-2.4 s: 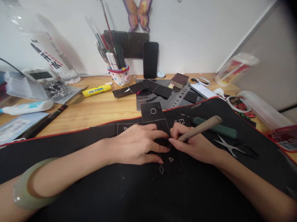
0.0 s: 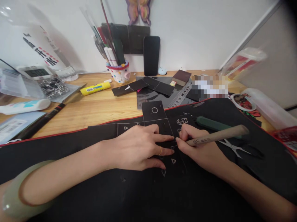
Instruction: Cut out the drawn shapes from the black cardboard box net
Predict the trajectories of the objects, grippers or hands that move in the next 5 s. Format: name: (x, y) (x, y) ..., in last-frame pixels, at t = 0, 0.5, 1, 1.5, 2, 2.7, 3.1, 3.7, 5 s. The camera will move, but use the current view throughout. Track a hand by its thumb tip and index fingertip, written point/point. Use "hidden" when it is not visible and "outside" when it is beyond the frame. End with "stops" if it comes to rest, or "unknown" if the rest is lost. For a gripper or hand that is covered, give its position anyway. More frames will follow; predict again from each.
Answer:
black cardboard box net: (164, 129) (165, 130) (164, 131) (164, 131) (163, 131) (163, 131) (163, 130) (165, 133) (154, 161)
beige pen-style craft knife: (213, 136) (217, 143) (220, 143) (219, 142) (219, 142) (221, 145) (221, 144) (233, 132) (234, 125)
left hand: (166, 167)/(174, 154) (167, 173)/(175, 158) (167, 172)/(175, 157) (167, 172)/(175, 157) (167, 172)/(174, 157) (167, 173)/(175, 157) (167, 172)/(174, 156) (160, 143)/(180, 126) (137, 137)/(128, 127)
right hand: (178, 140)/(189, 144) (181, 142)/(192, 147) (182, 142)/(193, 149) (179, 139)/(190, 147) (179, 139)/(189, 147) (181, 141)/(191, 148) (180, 142)/(191, 148) (194, 125)/(204, 136) (189, 125)/(197, 129)

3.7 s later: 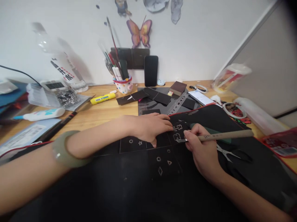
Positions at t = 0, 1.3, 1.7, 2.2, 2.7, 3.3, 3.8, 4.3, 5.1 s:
black cardboard box net: (161, 138) (152, 162) (149, 153) (148, 156) stops
beige pen-style craft knife: (215, 136) (215, 130) (188, 129) (191, 133) (190, 132) (189, 133) (194, 137) stops
left hand: (157, 147)/(175, 132) (138, 141)/(130, 132) (168, 170)/(169, 161) (170, 165)/(167, 160) (176, 166)/(166, 160) (173, 165)/(166, 161) (171, 165)/(167, 162) (170, 164)/(167, 159) (177, 168)/(171, 156)
right hand: (185, 130)/(194, 140) (180, 130)/(187, 134) (166, 138)/(172, 137) (165, 136)/(173, 139) (163, 137)/(172, 139) (162, 138)/(170, 140) (166, 138)/(173, 140) (166, 138)/(174, 141) (167, 139)/(174, 142)

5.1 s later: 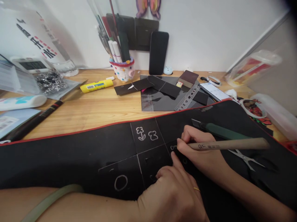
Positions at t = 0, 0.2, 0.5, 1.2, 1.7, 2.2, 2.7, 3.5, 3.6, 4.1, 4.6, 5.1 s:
black cardboard box net: (155, 163) (154, 163) (154, 163) (162, 178) (158, 170) (178, 185) (192, 182) (184, 173) (183, 172) (176, 170) (184, 174) (191, 187)
beige pen-style craft knife: (223, 145) (223, 145) (223, 143) (219, 139) (204, 131) (207, 134) (201, 130) (188, 122) (185, 123) (181, 119) (181, 122) (198, 128)
left hand: (197, 185)/(185, 165) (196, 185)/(185, 168) (197, 188)/(187, 169) (164, 156)/(166, 156) (163, 144)/(164, 136) (160, 154)/(158, 147) (161, 162)/(157, 154) outside/(247, 208) outside/(245, 180) outside/(259, 209) outside/(260, 188) outside/(181, 195)
right hand: (179, 141)/(190, 147) (180, 141)/(190, 147) (180, 142)/(191, 148) (179, 143)/(192, 148) (177, 143)/(188, 144) (178, 144)/(190, 147) (177, 146)/(188, 146) (173, 143)/(184, 143) (173, 143)/(184, 142) (172, 142)/(183, 139) (170, 143)/(182, 140) (174, 140)/(185, 144)

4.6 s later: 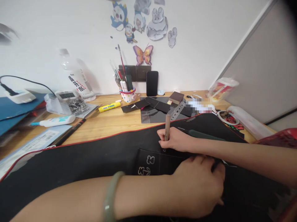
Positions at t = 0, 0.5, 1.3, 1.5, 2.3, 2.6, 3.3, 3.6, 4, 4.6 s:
black cardboard box net: (173, 166) (175, 172) (176, 171) (176, 171) (183, 164) (182, 163) stops
beige pen-style craft knife: (167, 128) (179, 132) (176, 130) (176, 131) (183, 135) (183, 134) (187, 135) (188, 136) (189, 136) (185, 134)
left hand: (221, 197)/(219, 168) (163, 194)/(169, 179) (162, 204)/(171, 198) (165, 209)/(174, 205) (161, 156)/(162, 154) (161, 158)/(164, 154) (159, 159)/(164, 155) (159, 159)/(163, 155) (158, 158)/(164, 155) (160, 144)/(163, 144)
right hand: (161, 144)/(168, 140) (164, 142)/(171, 143) (164, 142)/(171, 143) (164, 143)/(171, 143) (163, 142)/(171, 144) (162, 142)/(171, 144) (164, 142)/(172, 144) stops

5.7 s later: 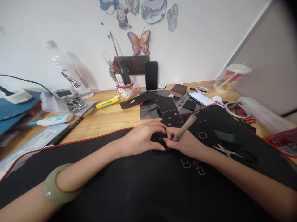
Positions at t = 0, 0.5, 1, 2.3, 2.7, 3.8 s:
black cardboard box net: (181, 138) (180, 140) (179, 140) (176, 142) (177, 140) (193, 128)
beige pen-style craft knife: (184, 129) (188, 135) (190, 133) (202, 131) (207, 127) (230, 132)
left hand: (164, 149)/(166, 137) (162, 157)/(172, 140) (162, 157)/(172, 139) (164, 157)/(170, 143) (168, 157)/(169, 149) (163, 136)/(155, 132)
right hand: (165, 141)/(174, 142) (168, 142)/(175, 143) (169, 142)/(176, 143) (174, 133)/(184, 140) (179, 127)/(190, 137) (207, 113)/(211, 113)

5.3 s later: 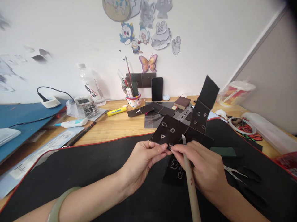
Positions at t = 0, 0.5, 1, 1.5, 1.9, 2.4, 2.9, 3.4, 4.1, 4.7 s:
black cardboard box net: (185, 141) (184, 136) (185, 138) (183, 146) (185, 139) (187, 148) (172, 137) (176, 140) stops
beige pen-style craft knife: (191, 179) (199, 176) (202, 177) (207, 171) (196, 181) (255, 150) (216, 152) (222, 153) (217, 157) (215, 157)
left hand: (168, 145)/(168, 148) (170, 147)/(169, 149) (172, 150)/(171, 148) (171, 147)/(169, 145) (171, 146)/(170, 148) (168, 140)/(163, 145) (154, 127)/(151, 128) (159, 130)/(157, 132) (160, 135)/(159, 135) (166, 152)/(164, 136)
right hand: (177, 153)/(173, 150) (182, 150)/(179, 145) (187, 147)/(183, 142) (193, 141)/(187, 131) (181, 151)/(177, 144) (219, 122)/(217, 123) (196, 130)/(197, 130) (191, 135)/(201, 131) (190, 136)/(201, 135) (190, 135)/(200, 135)

